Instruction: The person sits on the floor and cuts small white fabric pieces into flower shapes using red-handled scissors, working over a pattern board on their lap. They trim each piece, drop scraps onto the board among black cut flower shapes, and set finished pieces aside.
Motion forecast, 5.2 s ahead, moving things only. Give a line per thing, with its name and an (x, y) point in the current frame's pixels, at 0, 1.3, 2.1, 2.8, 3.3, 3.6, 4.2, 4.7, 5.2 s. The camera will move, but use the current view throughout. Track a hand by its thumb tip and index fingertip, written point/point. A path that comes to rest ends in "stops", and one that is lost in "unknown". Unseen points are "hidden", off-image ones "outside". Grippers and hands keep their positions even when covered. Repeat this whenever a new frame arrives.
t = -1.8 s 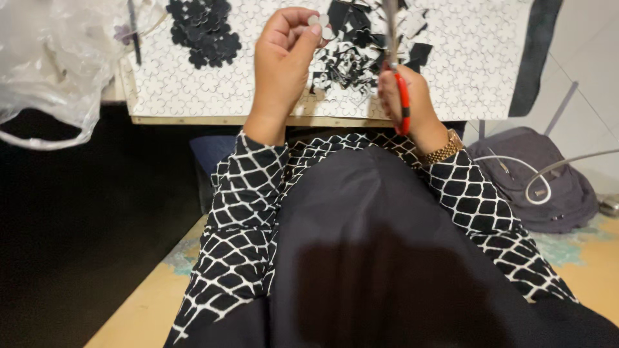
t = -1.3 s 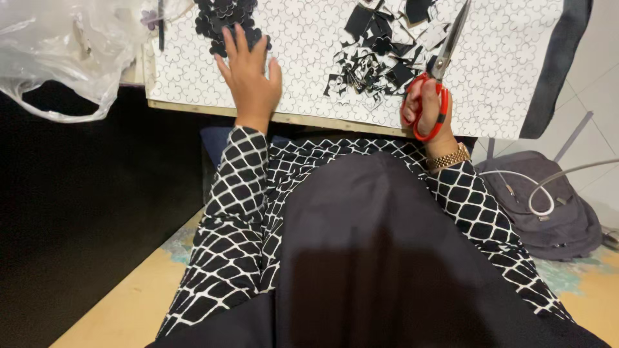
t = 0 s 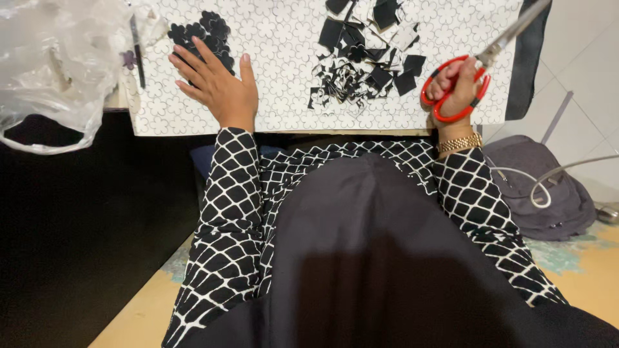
red-handled scissors: (478, 64) (391, 44) (382, 39) (384, 37) (385, 42) (384, 39) (384, 45) (389, 47) (405, 52)
fabric square with flower outline: (331, 34) (331, 34) (331, 34) (331, 34) (331, 34) (331, 34) (331, 34) (325, 38) (353, 4)
left hand: (245, 55)/(190, 37) (291, 66)/(244, 23) (280, 50)/(233, 12) (280, 46)/(234, 9) (280, 50)/(234, 15) (278, 50)/(235, 15) (318, 44)/(303, 8) (329, 26)/(327, 16) (338, 23)/(340, 18)
right hand: (481, 49)/(454, 66) (384, 66)/(399, 42) (376, 62)/(391, 45) (380, 59)/(395, 43) (380, 66)/(398, 51) (380, 65)/(397, 51) (382, 72)/(399, 59) (389, 72)/(405, 58) (391, 54)/(383, 53)

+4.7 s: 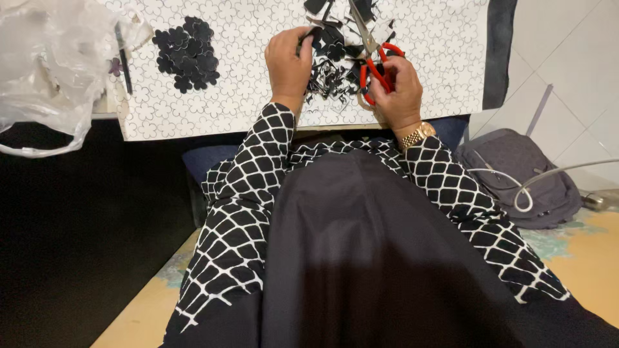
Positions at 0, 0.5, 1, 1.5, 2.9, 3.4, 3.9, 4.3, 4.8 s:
red-handled scissors: (371, 48) (386, 51) (397, 27) (403, 39) (355, 73) (353, 74) (352, 78) stops
fabric square with flower outline: (305, 39) (318, 1) (340, 11) (343, 20) (339, 16) (326, 17) (322, 19) (324, 20) (319, 16)
left hand: (313, 30)/(310, 20) (319, 25)/(320, 20) (330, 40)/outside (334, 37)/(326, 24) (336, 35)/(326, 45) (325, 35)/(316, 40) (323, 36)/(312, 39) (325, 37)/(312, 40) (318, 32)/(310, 34)
right hand: (373, 72)/(387, 58) (372, 54)/(365, 53) (356, 30)/(372, 20) (367, 62)/(379, 37) (355, 89)/(334, 96) (353, 94)/(339, 102) (355, 100)/(339, 104) (354, 99)/(335, 101) (353, 100)/(345, 109)

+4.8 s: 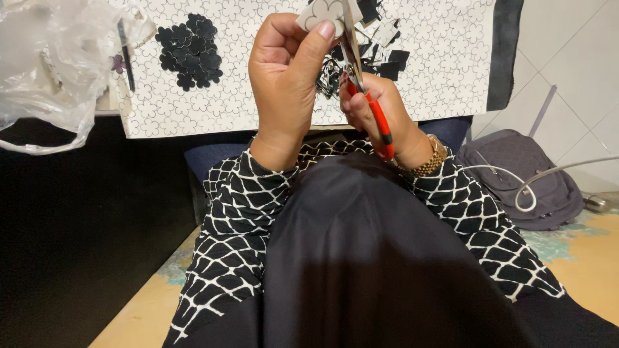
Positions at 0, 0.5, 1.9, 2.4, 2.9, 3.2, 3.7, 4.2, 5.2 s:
fabric square with flower outline: (327, 15) (326, 13) (339, 27) (344, 35) (343, 35) (340, 40) (340, 44) (347, 40) (348, 48)
left hand: (324, 31)/(315, 32) (323, 29)/(313, 31) (325, 37)/(317, 29) (332, 45)/(328, 37) (330, 44)/(325, 36) (329, 48)/(322, 44) (331, 48)/(327, 39) (337, 47)/(338, 41) (344, 51)/(339, 50)
right hand: (358, 99)/(348, 108) (359, 101)/(349, 110) (361, 107)/(354, 113) (369, 107)/(338, 107) (368, 110)/(348, 112) (360, 112)/(335, 103) (363, 108)/(333, 99) (367, 105)/(329, 93) (365, 106)/(334, 94)

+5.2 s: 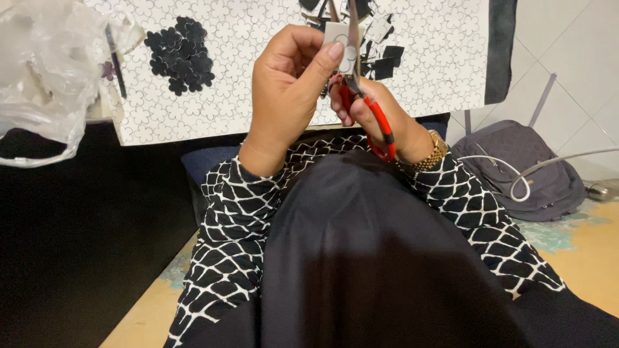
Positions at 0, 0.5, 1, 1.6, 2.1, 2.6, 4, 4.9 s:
red-handled scissors: (355, 85) (357, 84) (360, 82) (391, 75) (376, 91) (387, 84) (374, 93) (369, 95)
fabric square with flower outline: (339, 46) (345, 46) (347, 46) (386, 41) (366, 58) (382, 48) (364, 61) (355, 58)
left hand: (336, 50)/(331, 48) (341, 49)/(337, 49) (342, 49)/(340, 50) (379, 44)/(378, 50) (361, 59)/(358, 62) (374, 52)/(377, 52) (356, 69)/(355, 66) (349, 61)/(349, 58)
right hand: (359, 105)/(328, 93) (363, 106)/(329, 89) (368, 102)/(331, 90) (398, 92)/(367, 105) (384, 117)/(356, 117) (392, 107)/(359, 107) (381, 121)/(358, 118) (374, 121)/(358, 119)

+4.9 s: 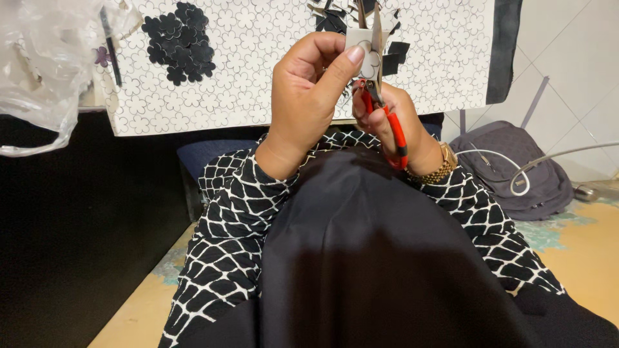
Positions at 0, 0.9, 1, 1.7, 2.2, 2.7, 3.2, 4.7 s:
red-handled scissors: (373, 91) (371, 89) (370, 89) (364, 91) stops
fabric square with flower outline: (362, 52) (348, 45) (347, 43) (327, 43) (325, 43) (332, 48) (331, 44) (331, 43)
left hand: (356, 54)/(356, 52) (342, 48)/(342, 44) (340, 45)/(340, 41) (334, 47)/(316, 18) (331, 50)/(312, 22) (339, 53)/(320, 31) (336, 52)/(321, 27) (332, 52)/(327, 42)
right hand: (379, 117)/(361, 115) (372, 115)/(362, 116) (369, 115)/(363, 117) (365, 115)/(361, 119) (363, 115)/(359, 120) (367, 114)/(355, 118) (366, 112)/(358, 118) (362, 117)/(355, 121)

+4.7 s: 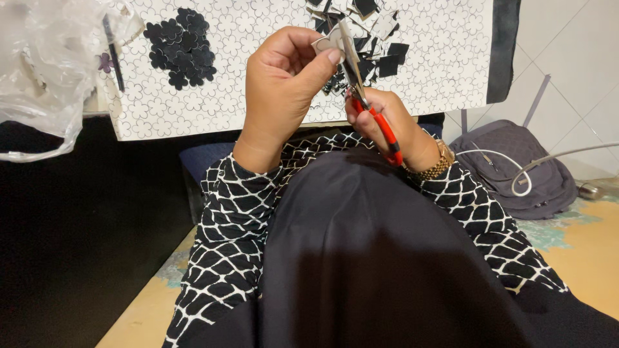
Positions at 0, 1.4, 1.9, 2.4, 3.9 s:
fabric square with flower outline: (331, 45) (342, 52) (349, 58) (354, 61) (341, 57)
left hand: (331, 54)/(327, 45) (334, 60)/(323, 43) (340, 62)/(333, 57) (348, 63)/(344, 61) (332, 55)/(331, 56)
right hand: (362, 118)/(356, 122) (364, 123)/(351, 123) (379, 121)/(350, 123) (379, 116)/(350, 121) (367, 113)/(357, 123)

